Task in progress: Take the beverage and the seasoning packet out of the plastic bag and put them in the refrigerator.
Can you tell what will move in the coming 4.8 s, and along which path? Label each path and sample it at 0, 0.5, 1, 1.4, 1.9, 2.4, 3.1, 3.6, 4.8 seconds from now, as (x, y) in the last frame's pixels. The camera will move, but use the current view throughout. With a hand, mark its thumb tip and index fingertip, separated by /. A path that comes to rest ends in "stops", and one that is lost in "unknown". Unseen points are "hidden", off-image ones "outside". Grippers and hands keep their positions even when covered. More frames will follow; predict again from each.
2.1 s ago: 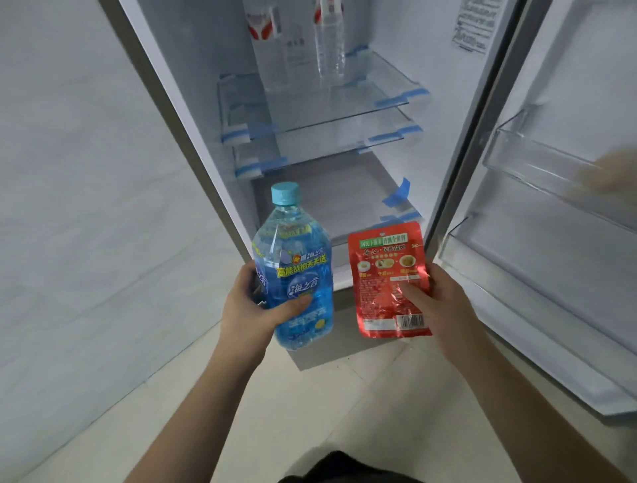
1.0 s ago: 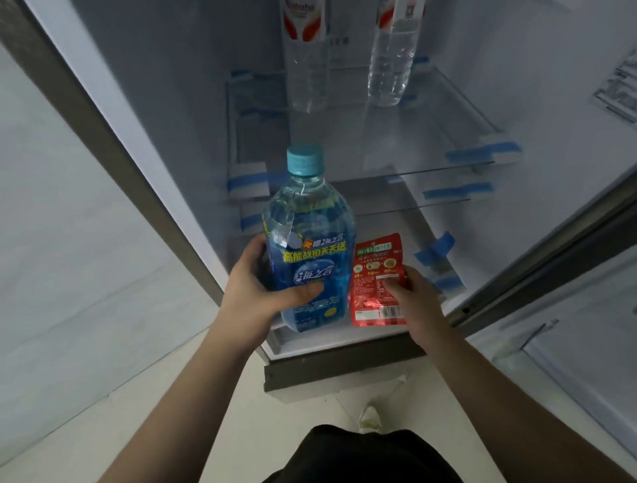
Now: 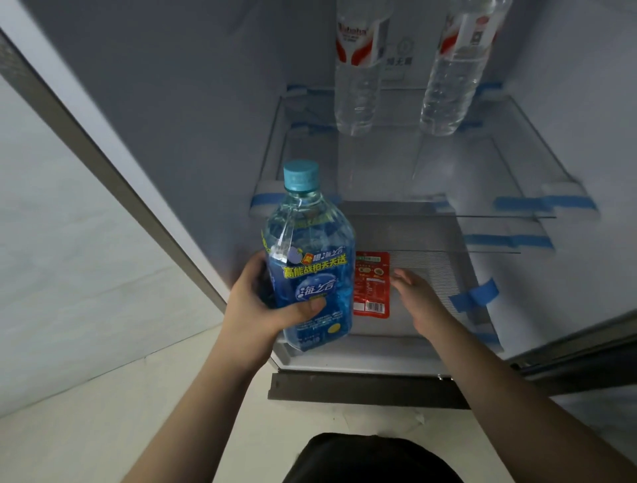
blue beverage bottle: (310, 262) (333, 258) (382, 205) (416, 135) (406, 102) (403, 95) (409, 88) (412, 82) (412, 82)
left hand: (317, 306)/(294, 262) (338, 303)/(315, 251) (386, 264)/(356, 201) (428, 188)/(390, 123) (417, 143)/(393, 92) (415, 127)/(394, 91) (412, 143)/(369, 108) (399, 146)/(373, 129) (385, 321)/(385, 278)
right hand: (389, 274)/(383, 274) (391, 291)/(378, 272) (406, 281)/(409, 233) (430, 207)/(438, 161) (425, 158)/(431, 115) (429, 135)/(429, 104) (428, 135)/(437, 104) (426, 144)/(446, 109) (411, 335)/(428, 298)

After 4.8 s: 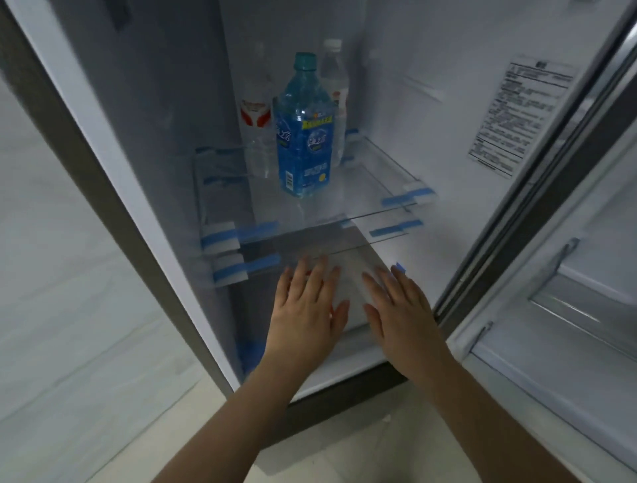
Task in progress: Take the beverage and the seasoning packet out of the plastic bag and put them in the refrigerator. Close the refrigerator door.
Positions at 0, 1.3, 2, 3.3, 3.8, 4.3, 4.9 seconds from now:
gray refrigerator door: (567, 289) (567, 289) (567, 289) outside outside (486, 482) (360, 328)
left hand: (344, 300)/(333, 272) outside/(618, 454) outside/(605, 475) outside outside outside outside
right hand: (365, 304)/(366, 278) outside outside outside outside outside outside

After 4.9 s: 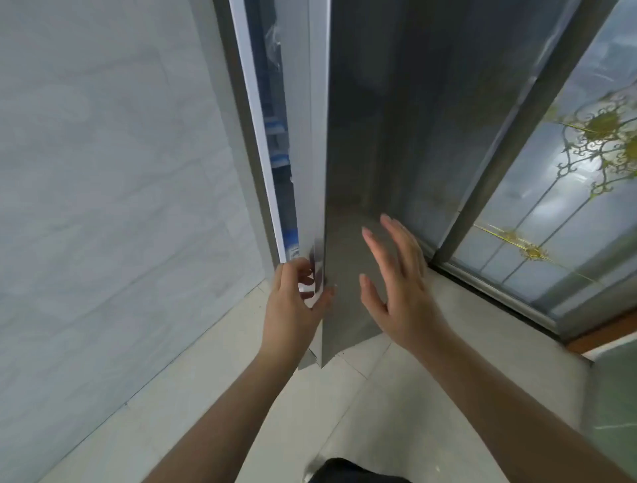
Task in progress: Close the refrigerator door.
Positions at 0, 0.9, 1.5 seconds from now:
gray refrigerator door: (373, 159) (355, 114) (350, 114)
left hand: (333, 286)/(314, 268) (271, 210)/(257, 214) (265, 213)/(250, 220)
right hand: (362, 271)/(365, 230) (308, 190)/(296, 156) (314, 200)/(299, 159)

